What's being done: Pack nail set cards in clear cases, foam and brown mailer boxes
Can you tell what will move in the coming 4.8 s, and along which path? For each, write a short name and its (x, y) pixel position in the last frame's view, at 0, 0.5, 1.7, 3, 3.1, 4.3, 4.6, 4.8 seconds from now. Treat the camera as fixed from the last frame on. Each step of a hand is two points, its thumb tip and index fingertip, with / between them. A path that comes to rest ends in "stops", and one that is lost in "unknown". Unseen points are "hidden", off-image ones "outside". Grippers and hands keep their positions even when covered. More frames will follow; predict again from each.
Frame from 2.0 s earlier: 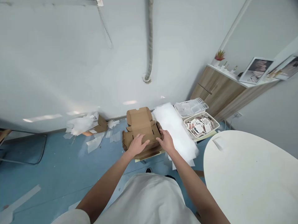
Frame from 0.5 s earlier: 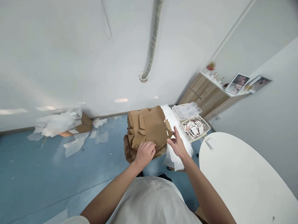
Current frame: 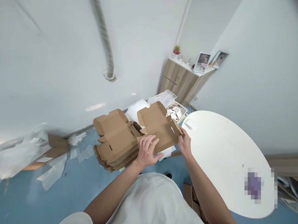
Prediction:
brown cardboard mailer box: (158, 128) (211, 145) (218, 160) (216, 158) (213, 157) (206, 157) stops
left hand: (162, 153)/(158, 140) (198, 149)/(194, 141) (203, 161)/(204, 150) (205, 164)/(213, 154) (202, 163)/(210, 154) (199, 156)/(195, 149) (194, 153)/(193, 151) (192, 152)/(192, 151)
right hand: (180, 134)/(180, 127) (233, 162)/(233, 157) (233, 184)/(238, 188) (228, 167)/(234, 164) (217, 174)/(225, 163) (202, 176)/(211, 161) (200, 178)/(210, 161) (200, 177)/(210, 161)

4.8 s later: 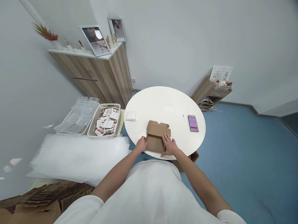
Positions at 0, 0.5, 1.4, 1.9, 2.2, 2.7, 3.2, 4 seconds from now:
brown cardboard mailer box: (157, 137) (158, 136) (163, 137) (168, 133) (171, 129) (173, 122) stops
left hand: (146, 142)/(146, 140) (152, 150)/(149, 134) (161, 154)/(157, 135) (163, 148)/(159, 140) (166, 143)/(161, 135) (170, 138)/(162, 130) (166, 138)/(158, 130) (130, 119)/(127, 116)
right hand: (162, 156)/(162, 136) (162, 156)/(162, 137) (172, 145)/(174, 143) (176, 141)/(177, 140) (179, 138)/(179, 135) (180, 134)/(181, 130) (182, 136)/(186, 132) (136, 117)/(136, 118)

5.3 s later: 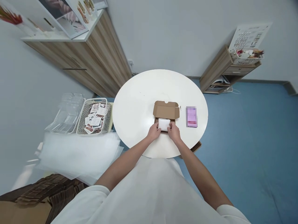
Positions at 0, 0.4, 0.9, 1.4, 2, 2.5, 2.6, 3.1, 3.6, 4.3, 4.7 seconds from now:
brown cardboard mailer box: (166, 115) (166, 115) (166, 115) (166, 115) (158, 120) (154, 119) (153, 122) (152, 127) (153, 131) (152, 132) (150, 134)
white foam-wrapped case: (164, 124) (163, 126) (163, 126) (159, 129) (159, 129) (159, 129) (159, 129) (159, 129) hidden hidden hidden
left hand: (160, 129)/(161, 125) (161, 133)/(161, 127) (161, 134)/(161, 127) (154, 119)/(151, 116) (144, 115)/(146, 117) (137, 113)/(146, 114) (136, 115)/(145, 115) (140, 120)/(146, 122) (145, 133)/(146, 129) (144, 141)/(144, 130) (141, 136)/(141, 128)
right hand: (169, 128)/(169, 126) (169, 131)/(168, 127) (168, 132)/(167, 130) (179, 120)/(179, 117) (171, 116)/(168, 119) (173, 117)/(165, 115) (173, 119)/(164, 118) (169, 122)/(163, 122) (160, 134)/(162, 129) (159, 143)/(163, 133) (161, 138)/(163, 130)

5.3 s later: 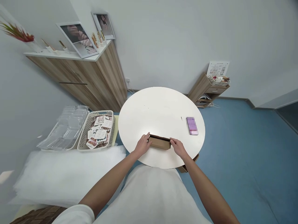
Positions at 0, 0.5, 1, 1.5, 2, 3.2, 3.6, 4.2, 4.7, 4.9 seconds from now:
brown cardboard mailer box: (159, 142) (159, 144) (159, 144) (161, 144) (163, 147) (213, 163) (218, 154) hidden hidden hidden
left hand: (151, 142)/(150, 134) (150, 144)/(151, 137) (150, 143)/(150, 139) (150, 147)/(152, 142) (155, 151)/(152, 145) unknown
right hand: (171, 140)/(168, 139) (171, 144)/(169, 139) (171, 146)/(169, 142) (172, 150)/(172, 143) (172, 156)/(175, 149) (222, 171)/(223, 166) (221, 166)/(224, 161) (206, 162)/(202, 158) (178, 160)/(174, 156) (160, 167)/(157, 162)

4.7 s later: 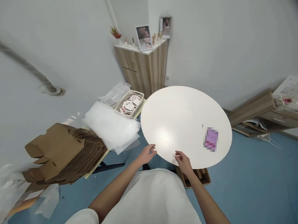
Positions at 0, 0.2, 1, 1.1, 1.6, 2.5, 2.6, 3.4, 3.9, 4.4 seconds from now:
nail set card: hidden hidden hidden hidden (131, 108) (118, 116) (118, 119) (135, 131) (164, 130) (175, 131)
left hand: (157, 150)/(157, 145) (139, 146)/(139, 141) (122, 118)/(124, 117) (124, 114)/(126, 113) (127, 110)/(129, 107) (114, 119)/(114, 114) (112, 121)/(113, 119) (128, 130)/(130, 131) (157, 131)/(159, 123) (169, 135)/(172, 124)
right hand: (177, 156)/(175, 152) (158, 150)/(157, 146) (132, 115)/(132, 113) (132, 112)/(132, 109) (131, 111)/(132, 108) (120, 116)/(119, 115) (118, 118)/(119, 120) (136, 127)/(137, 125) (168, 131)/(169, 129) (180, 133)/(181, 129)

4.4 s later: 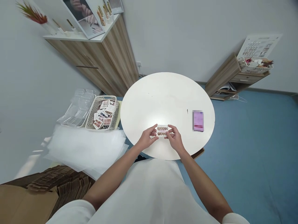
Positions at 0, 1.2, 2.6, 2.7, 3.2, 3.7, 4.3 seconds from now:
nail set card: (162, 131) (155, 136) (142, 129) (139, 127) (131, 119) stops
left hand: (158, 138)/(158, 125) (151, 141)/(153, 130) (139, 138)/(139, 128) (135, 135)/(135, 126) (128, 127)/(129, 119) (128, 128)/(127, 120) (125, 142)/(123, 136)
right hand: (168, 132)/(168, 126) (158, 142)/(159, 133) (141, 138)/(147, 128) (137, 135)/(143, 126) (130, 127)/(137, 119) (131, 128)/(137, 119) (134, 140)/(137, 132)

